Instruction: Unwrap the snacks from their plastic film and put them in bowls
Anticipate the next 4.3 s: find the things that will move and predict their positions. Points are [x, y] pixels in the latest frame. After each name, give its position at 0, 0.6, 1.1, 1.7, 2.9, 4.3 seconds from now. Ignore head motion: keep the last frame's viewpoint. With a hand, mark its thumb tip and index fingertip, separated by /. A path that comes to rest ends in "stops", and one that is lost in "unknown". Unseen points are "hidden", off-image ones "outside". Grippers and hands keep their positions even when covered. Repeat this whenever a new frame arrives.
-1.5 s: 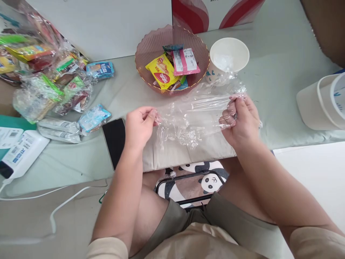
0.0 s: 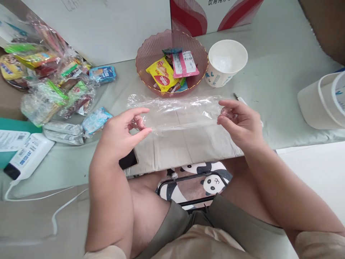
clear plastic film: [181, 113] [176, 125] [178, 114] [180, 140] [187, 139] [186, 133]
left hand: [153, 129]/[150, 113] [122, 100]/[119, 102] [134, 98]/[127, 97] [166, 137]/[161, 107] [168, 125]/[173, 131] [167, 126]/[171, 132]
right hand: [216, 118]/[216, 104] [214, 114]/[221, 115] [202, 118]/[208, 117] [203, 114]/[193, 106] [196, 124]/[192, 134] [201, 123]/[199, 125]

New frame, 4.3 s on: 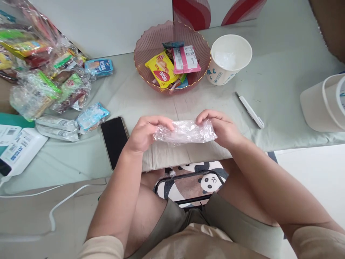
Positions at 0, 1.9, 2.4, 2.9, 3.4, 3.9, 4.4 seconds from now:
blue snack packets: [93, 117] [93, 117] [93, 117] [87, 114] [139, 114] [172, 119] [173, 123]
clear plastic film wrapper: hidden hidden hidden hidden [140, 116] [172, 122] [174, 125]
white utility knife: [251, 111] [251, 111] [251, 111] [251, 111] [251, 111] [222, 109] [194, 137]
left hand: [165, 124]/[169, 131] [113, 106]/[118, 121] [95, 123]/[87, 114] [92, 121]/[95, 118] [129, 114]/[127, 116] [158, 113]/[180, 117] [177, 122]/[172, 118]
right hand: [201, 122]/[198, 124] [222, 46]/[229, 60] unknown

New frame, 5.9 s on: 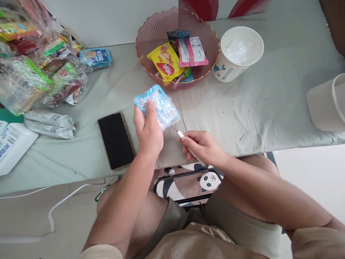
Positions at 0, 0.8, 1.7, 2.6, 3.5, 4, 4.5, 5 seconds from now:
blue snack packets: hidden [184, 121] [159, 107] [185, 122] [198, 105] [198, 103] [187, 117] [187, 120]
clear plastic film wrapper: hidden [185, 123] [175, 129] [179, 146] [184, 127] [186, 120] [187, 141] [196, 140]
white utility knife: [187, 143] [250, 111] stops
right hand: [177, 140]/[184, 151] [191, 127]/[189, 117] [190, 130]/[191, 132] [194, 122]/[195, 118] [201, 109]/[208, 95] [199, 113]/[204, 93] [191, 122]/[193, 101] [192, 118]/[197, 99]

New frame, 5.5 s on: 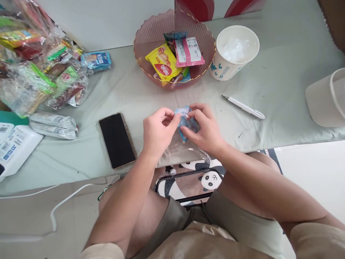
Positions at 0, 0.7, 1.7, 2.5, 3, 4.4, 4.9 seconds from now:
blue snack packets: [186, 122] [177, 120] [182, 129] [232, 91] [182, 35] stops
clear plastic film wrapper: [187, 145] [193, 121] [170, 109] [163, 122] [165, 141] [184, 113] [178, 115]
left hand: [179, 114]/[175, 120] [158, 109]/[159, 114] [158, 108]/[157, 112] [147, 98]/[145, 109] [164, 108]/[159, 118] [145, 97]/[147, 108] [140, 97]/[137, 104]
right hand: [182, 126]/[187, 121] [212, 106]/[218, 99] [181, 131]/[183, 115] [228, 85]/[232, 85] [182, 92]/[185, 74] [218, 92]/[222, 103] [215, 106]/[216, 113]

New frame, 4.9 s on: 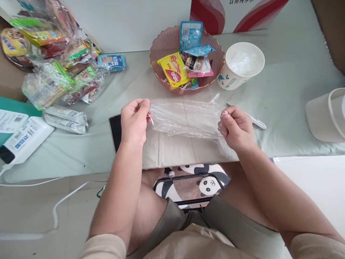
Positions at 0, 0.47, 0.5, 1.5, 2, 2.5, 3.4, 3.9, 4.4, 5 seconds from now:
clear plastic film wrapper: [186, 119] [183, 130] [182, 130] [189, 116] [188, 115] [189, 115] [185, 134] [187, 114] [190, 123] [185, 127]
left hand: [152, 99]/[148, 105] [160, 94]/[155, 107] [160, 93]/[155, 106] [168, 111]/[158, 100] [165, 113]/[153, 94] [160, 112]/[156, 112] [185, 112]/[175, 119] [194, 126]/[194, 123] [179, 125]/[185, 132] [182, 126]/[180, 117]
right hand: [222, 113]/[222, 119] [200, 121]/[205, 108] [200, 119]/[205, 111] [218, 109]/[226, 95] [219, 112]/[218, 103] [219, 117]/[224, 118] [195, 139]/[194, 125] [190, 124]/[184, 124] [207, 117]/[200, 125] [203, 123]/[199, 118]

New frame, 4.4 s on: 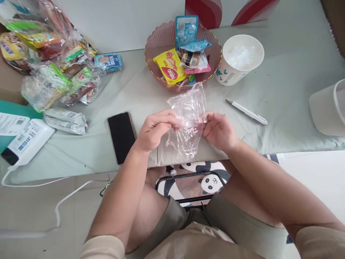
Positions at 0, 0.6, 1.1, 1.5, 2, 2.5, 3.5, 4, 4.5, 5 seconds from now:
clear plastic film wrapper: [188, 121] [183, 124] [187, 116] [189, 127] [190, 124] [234, 78] hidden hidden hidden hidden
film-wrapped green-edged snack pack: [46, 86] [46, 86] [46, 86] [46, 86] [46, 86] [46, 86] [46, 86] [46, 86] [130, 75] [187, 120]
left hand: [176, 122]/[182, 130] [179, 123]/[177, 115] [183, 121]/[176, 103] [176, 111]/[177, 118] [191, 118]/[191, 116] [190, 127]/[190, 115] [89, 92]/[96, 99] outside [95, 103]/[106, 105] [189, 118]/[176, 103]
right hand: [205, 113]/[198, 122] [200, 120]/[197, 115] [190, 125]/[190, 116] [203, 122]/[196, 132] [191, 125]/[194, 121] [236, 78]/[237, 70] unknown

